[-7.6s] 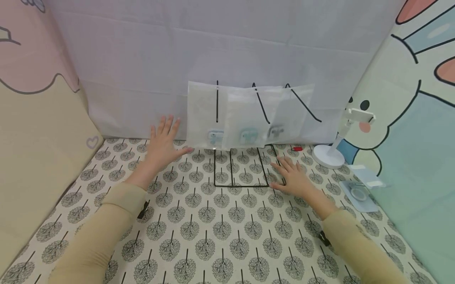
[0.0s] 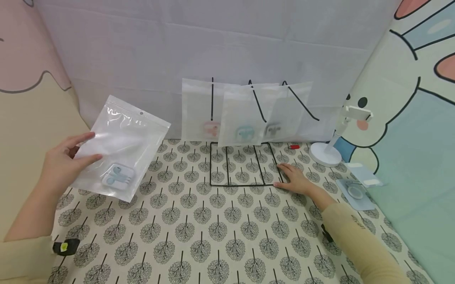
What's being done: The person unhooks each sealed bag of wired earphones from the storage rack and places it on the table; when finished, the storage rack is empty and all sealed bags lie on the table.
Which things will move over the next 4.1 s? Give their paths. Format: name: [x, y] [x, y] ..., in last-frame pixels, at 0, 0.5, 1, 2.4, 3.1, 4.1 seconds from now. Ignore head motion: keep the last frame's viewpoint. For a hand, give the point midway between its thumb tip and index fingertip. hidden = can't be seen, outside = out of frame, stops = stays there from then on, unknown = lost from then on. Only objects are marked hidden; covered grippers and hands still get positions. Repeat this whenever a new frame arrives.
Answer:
sealed bag with blue earphones: [122, 148] [121, 154] [121, 160] [121, 163] [112, 163] [112, 163]
left hand: [97, 144] [101, 149] [104, 155] [115, 152] [147, 129] [189, 124]

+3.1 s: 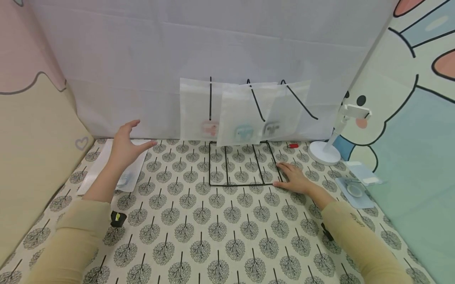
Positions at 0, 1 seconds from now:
left hand: [145, 130] [188, 124]

